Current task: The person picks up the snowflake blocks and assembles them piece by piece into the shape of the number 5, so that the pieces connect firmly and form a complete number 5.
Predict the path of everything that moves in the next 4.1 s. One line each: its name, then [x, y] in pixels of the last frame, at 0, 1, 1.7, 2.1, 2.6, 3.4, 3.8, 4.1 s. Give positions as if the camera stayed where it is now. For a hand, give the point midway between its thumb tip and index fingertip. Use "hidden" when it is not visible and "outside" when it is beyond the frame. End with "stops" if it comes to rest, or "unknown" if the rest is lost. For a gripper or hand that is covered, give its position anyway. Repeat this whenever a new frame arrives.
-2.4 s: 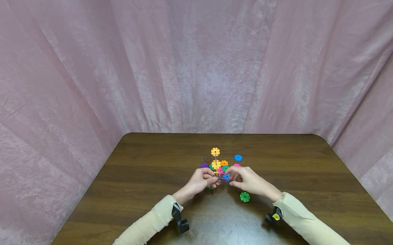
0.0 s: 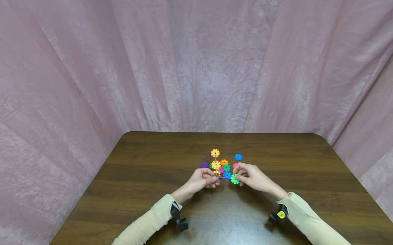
light green snowflake block: [235, 179] [234, 178] [233, 178] [232, 179] [231, 182] [229, 180] [229, 178] [227, 176]
right hand: [232, 176] [232, 175] [230, 176] [228, 176] [227, 179] [225, 177] [226, 175] [224, 174]

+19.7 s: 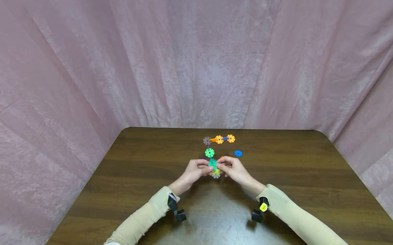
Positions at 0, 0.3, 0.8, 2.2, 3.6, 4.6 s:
right hand: [215, 164] [214, 167] [215, 170] stops

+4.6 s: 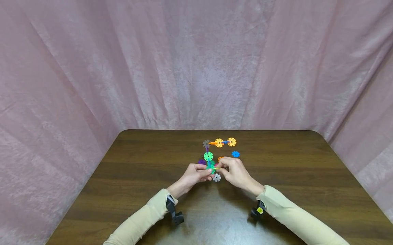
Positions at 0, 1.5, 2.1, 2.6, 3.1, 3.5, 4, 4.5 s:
white snowflake block: [216, 178] [216, 178] [216, 177] [217, 177] [220, 171] [221, 168] [222, 165] [222, 164]
right hand: [215, 169] [214, 177] [214, 177] [215, 175] [217, 168] [219, 165] [220, 161] [220, 161]

